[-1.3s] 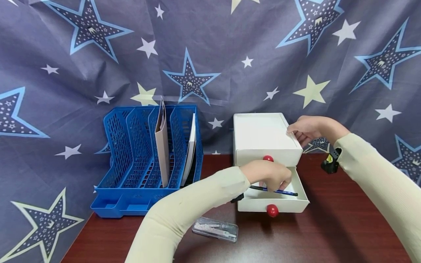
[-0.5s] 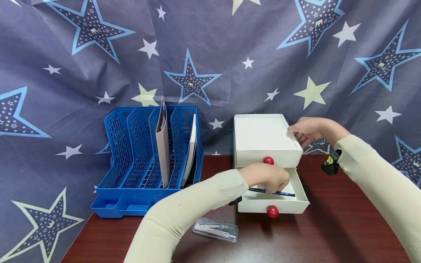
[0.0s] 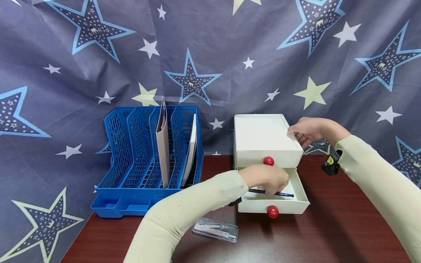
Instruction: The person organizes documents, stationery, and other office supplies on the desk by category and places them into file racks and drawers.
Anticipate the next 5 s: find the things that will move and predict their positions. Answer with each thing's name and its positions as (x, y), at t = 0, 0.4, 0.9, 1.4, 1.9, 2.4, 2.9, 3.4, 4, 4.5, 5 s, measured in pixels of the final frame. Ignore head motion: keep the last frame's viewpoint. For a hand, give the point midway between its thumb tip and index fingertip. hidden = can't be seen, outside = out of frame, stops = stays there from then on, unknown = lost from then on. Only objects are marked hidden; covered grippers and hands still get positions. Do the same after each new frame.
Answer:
white drawer with red knob: (272, 201) (272, 201) (272, 201) (272, 201) (272, 201) (272, 201) (272, 201) (271, 194) (271, 194) (269, 187) (269, 186)
left hand: (265, 188) (266, 189) (266, 189) (268, 188) (271, 189) (285, 204) (279, 215) (272, 211) (275, 213) (269, 200) (270, 198)

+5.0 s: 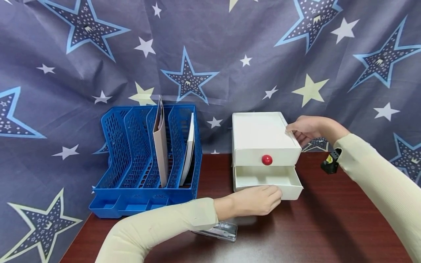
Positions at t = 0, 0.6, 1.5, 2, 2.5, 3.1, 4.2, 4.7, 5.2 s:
white drawer with red knob: (267, 185) (266, 178) (265, 175) stops
left hand: (269, 197) (267, 187) (264, 180) (264, 177) (263, 176) (265, 177) (272, 198) (264, 195) (263, 193)

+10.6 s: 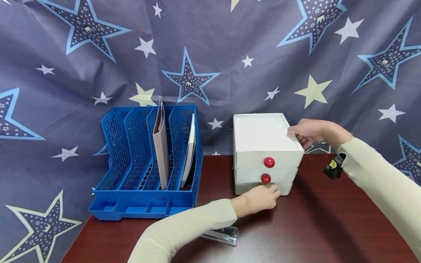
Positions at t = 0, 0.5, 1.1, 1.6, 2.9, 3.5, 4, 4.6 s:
white drawer with red knob: (264, 188) (264, 188) (266, 194) (266, 195) (267, 198) (268, 202) (269, 205) (269, 207)
left hand: (265, 199) (265, 201) (268, 213) (269, 216) (271, 224) (274, 232) (273, 238) (273, 244)

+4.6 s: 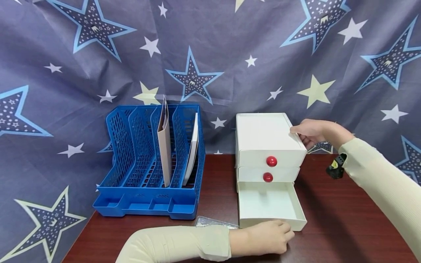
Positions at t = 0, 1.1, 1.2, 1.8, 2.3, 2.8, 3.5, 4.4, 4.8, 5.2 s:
clear plastic compass case: (216, 223) (216, 223) (216, 223) (216, 223) (216, 223) (216, 223) (216, 223) (216, 223) (225, 231) (224, 232)
left hand: (274, 242) (277, 248) (276, 248) (276, 248) (276, 248) (264, 239) (233, 225) (220, 233) stops

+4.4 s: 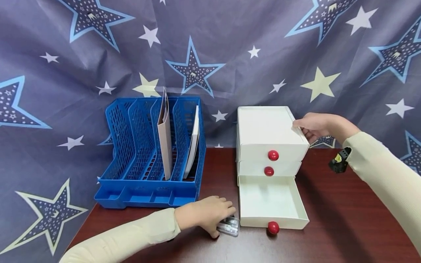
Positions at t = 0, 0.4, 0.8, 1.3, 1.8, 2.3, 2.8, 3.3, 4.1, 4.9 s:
clear plastic compass case: (226, 226) (227, 227) (225, 226) (225, 226) (226, 226) (226, 224) (226, 216) (228, 204) (258, 191) (283, 191)
left hand: (220, 225) (220, 224) (219, 224) (218, 225) (218, 225) (218, 222) (218, 215) (222, 202) (249, 189) (273, 188)

